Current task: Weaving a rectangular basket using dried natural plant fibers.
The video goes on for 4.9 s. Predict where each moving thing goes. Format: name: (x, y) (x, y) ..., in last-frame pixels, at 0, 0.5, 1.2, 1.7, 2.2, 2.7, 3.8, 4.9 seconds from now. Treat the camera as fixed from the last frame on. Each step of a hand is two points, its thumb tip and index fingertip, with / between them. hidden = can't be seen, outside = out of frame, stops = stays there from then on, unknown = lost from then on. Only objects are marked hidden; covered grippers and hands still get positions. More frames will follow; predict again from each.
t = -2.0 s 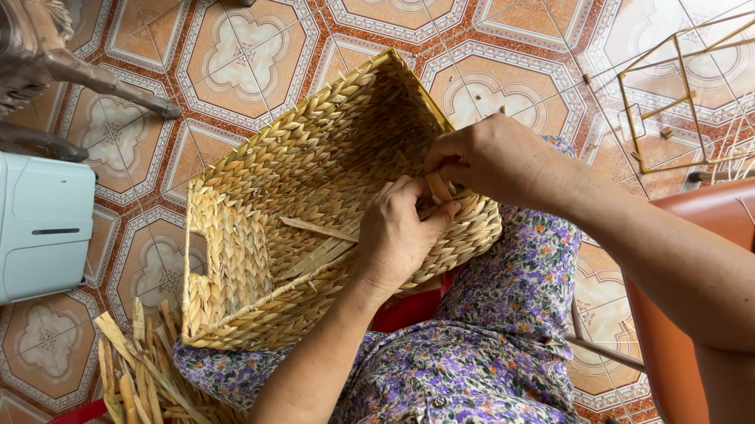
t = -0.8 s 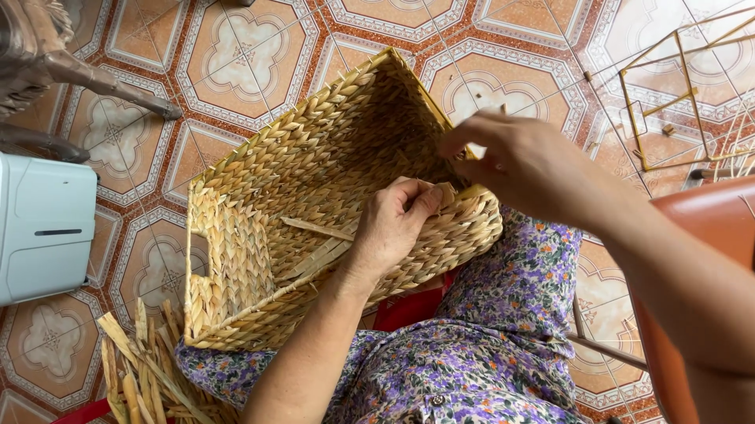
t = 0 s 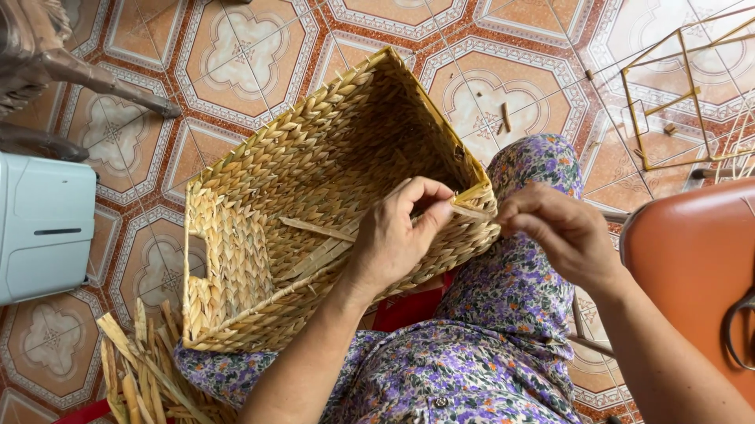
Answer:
rectangular woven basket: (336, 205) (341, 202) (336, 207) (335, 205) (334, 204) (335, 207) (315, 216) (335, 223)
long dried fiber strip: (336, 233) (336, 233) (336, 233) (336, 233) (336, 233) (336, 233) (336, 233) (392, 198)
short dried fiber strip: (470, 211) (461, 201) (445, 188) (450, 196) (455, 193) (460, 196) (477, 190) (483, 190)
left hand: (447, 201)/(443, 195) (454, 213)/(452, 197) (452, 198)/(453, 194) (472, 206)/(433, 185) (451, 195)/(437, 162) (453, 191)/(440, 170) (472, 194)/(464, 204) (315, 226)/(317, 228)
right hand: (510, 223)/(506, 213) (476, 199)/(471, 189) (449, 180)/(439, 172) (451, 184)/(452, 176) (471, 183)/(468, 183) (477, 208)/(471, 198) (487, 202)/(487, 187) (488, 195)/(487, 209)

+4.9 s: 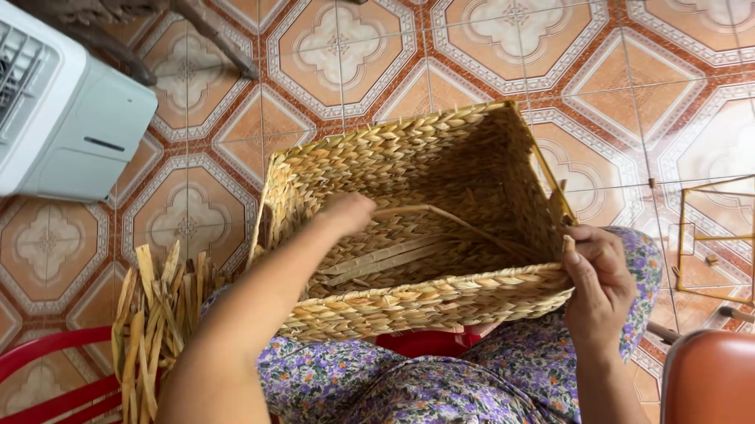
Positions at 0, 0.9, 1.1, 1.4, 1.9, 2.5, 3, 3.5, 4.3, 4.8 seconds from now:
long dried fiber strip: (448, 217) (524, 235) (526, 244) (543, 263) outside (745, 296) (733, 272) (717, 306) (724, 153) (600, 97)
left hand: (365, 216)/(365, 219) (394, 312)/(411, 300) (386, 315)/(404, 306) (379, 334)/(400, 320) (514, 231)/(519, 221) (530, 250)/(530, 240) (536, 239)/(525, 238) (542, 245)/(524, 238) (538, 232)/(529, 232) (547, 227)/(531, 234)
right hand: (572, 251)/(565, 263) (497, 240)/(481, 226) (538, 230)/(516, 219) (651, 218)/(621, 209) outside (579, 243)/(575, 234) (568, 249)/(571, 232) (543, 237)/(551, 217) unknown

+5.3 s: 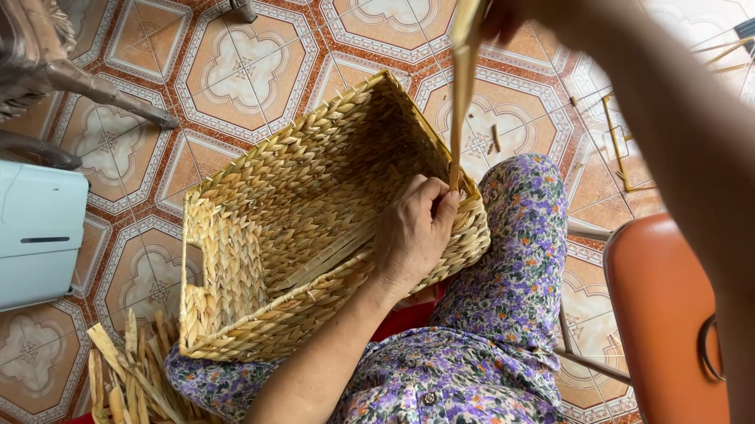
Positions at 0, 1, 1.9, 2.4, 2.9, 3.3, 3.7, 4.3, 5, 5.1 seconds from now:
long dried fiber strip: (462, 65) (427, 35) (519, 251) (555, 218) (489, 60) (494, 52) (458, 51) (412, 65) (393, 77) (386, 83)
left hand: (456, 196)/(444, 205) (467, 214)/(444, 201) (454, 193)/(446, 206) (451, 192)/(439, 196) (469, 197)/(455, 200) (464, 192)/(455, 198) (460, 192)/(451, 193) (460, 192)/(452, 193) (457, 193)/(448, 193) (455, 200)/(450, 193)

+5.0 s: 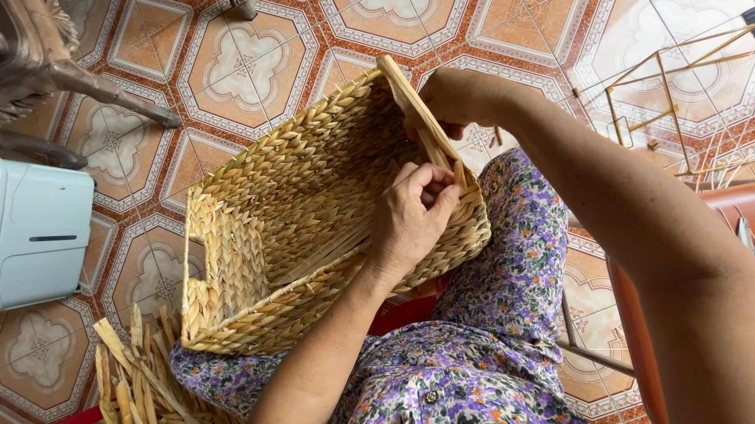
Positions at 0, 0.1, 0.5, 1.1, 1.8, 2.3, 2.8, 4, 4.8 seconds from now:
long dried fiber strip: (392, 71) (385, 77) (465, 41) (633, 213) (561, 146) (492, 117) (621, 193) (549, 71) (522, 92)
left hand: (458, 187)/(449, 187) (456, 194)/(451, 187) (467, 188)/(455, 192) (461, 184)/(449, 198) (458, 187)/(449, 200) (457, 185)/(449, 198) (458, 186)/(447, 197) (471, 208)/(454, 204) (474, 211)/(446, 195)
right hand: (405, 125)/(409, 134) (406, 134)/(414, 141) (473, 120)/(465, 107) (686, 223)/(709, 236) (662, 172)/(693, 153) (508, 160)/(481, 164) (609, 192)/(602, 209) outside (434, 77)/(434, 95)

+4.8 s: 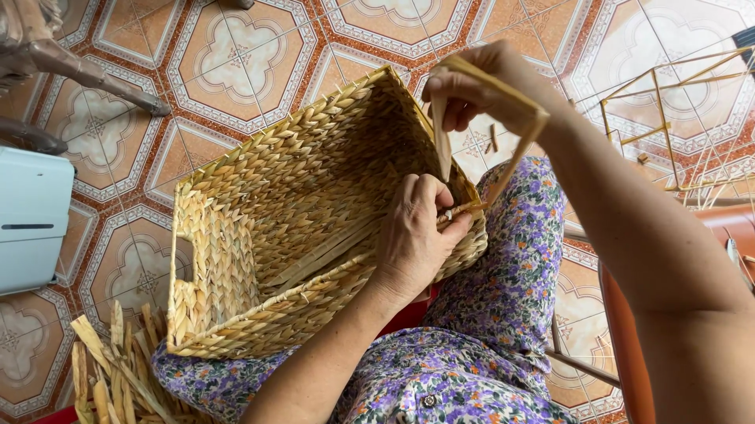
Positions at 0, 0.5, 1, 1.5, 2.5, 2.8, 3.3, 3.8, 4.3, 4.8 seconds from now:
rectangular woven basket: (323, 216) (325, 218) (324, 217) (327, 219) (329, 219) (330, 223) (329, 236) (311, 335) (285, 303) (268, 333)
long dried fiber strip: (519, 100) (450, 119) (463, 91) (444, 94) (627, 231) (639, 218) (565, 56) (402, 254) (390, 346) (378, 232)
left hand: (468, 216)/(441, 200) (470, 223)/(452, 190) (491, 211)/(459, 207) (468, 189)/(459, 197) (457, 197)/(441, 207) (473, 219)/(464, 208) (402, 213)/(403, 213) (243, 419)/(257, 406) (236, 362)/(242, 361) (240, 392)/(242, 381)
right hand: (432, 81)/(432, 100) (412, 144)/(413, 148) (517, 204)/(510, 197) (455, 218)/(466, 206) (600, 225)/(579, 233) (720, 217)/(676, 228) (557, 53)/(536, 59) (427, 223)/(421, 209) (449, 307)/(443, 294) (574, 160)/(559, 159)

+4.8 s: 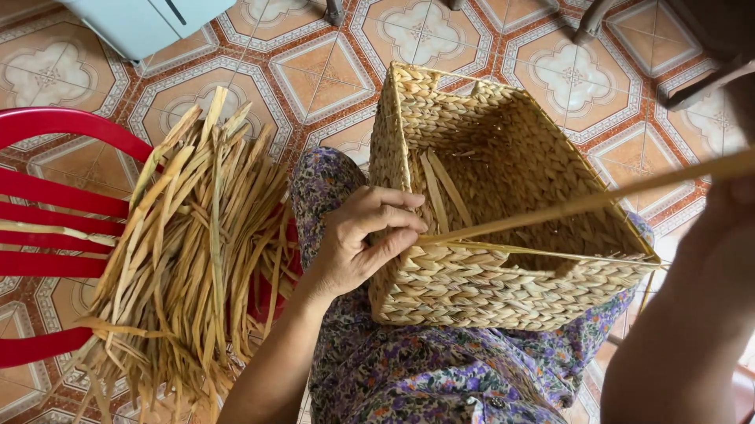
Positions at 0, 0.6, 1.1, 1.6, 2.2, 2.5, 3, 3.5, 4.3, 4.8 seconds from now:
rectangular woven basket: (498, 203) (508, 193) (507, 198) (514, 192) (522, 201) (522, 203) (530, 210) (523, 205) (514, 216) (519, 213)
long dried fiber strip: (602, 199) (543, 162) (481, 157) (446, 159) (492, 161) (426, 303) (478, 380) (472, 378) (489, 61) (494, 109)
left hand: (416, 235)/(419, 228) (433, 253)/(428, 237) (439, 263)/(425, 243) (427, 264)/(409, 239) (423, 254)/(420, 251) (414, 250)/(406, 237) (418, 250)/(416, 246) (425, 263)/(433, 255) (428, 260)/(419, 266) (442, 272)/(428, 264)
right hand: outside/(742, 251) (595, 52)/(565, 73) (470, 126)/(455, 146) (433, 152)/(429, 175) (452, 288)/(451, 264) (450, 423)/(435, 418) (445, 385)/(438, 370) outside outside (483, 118)/(468, 127)

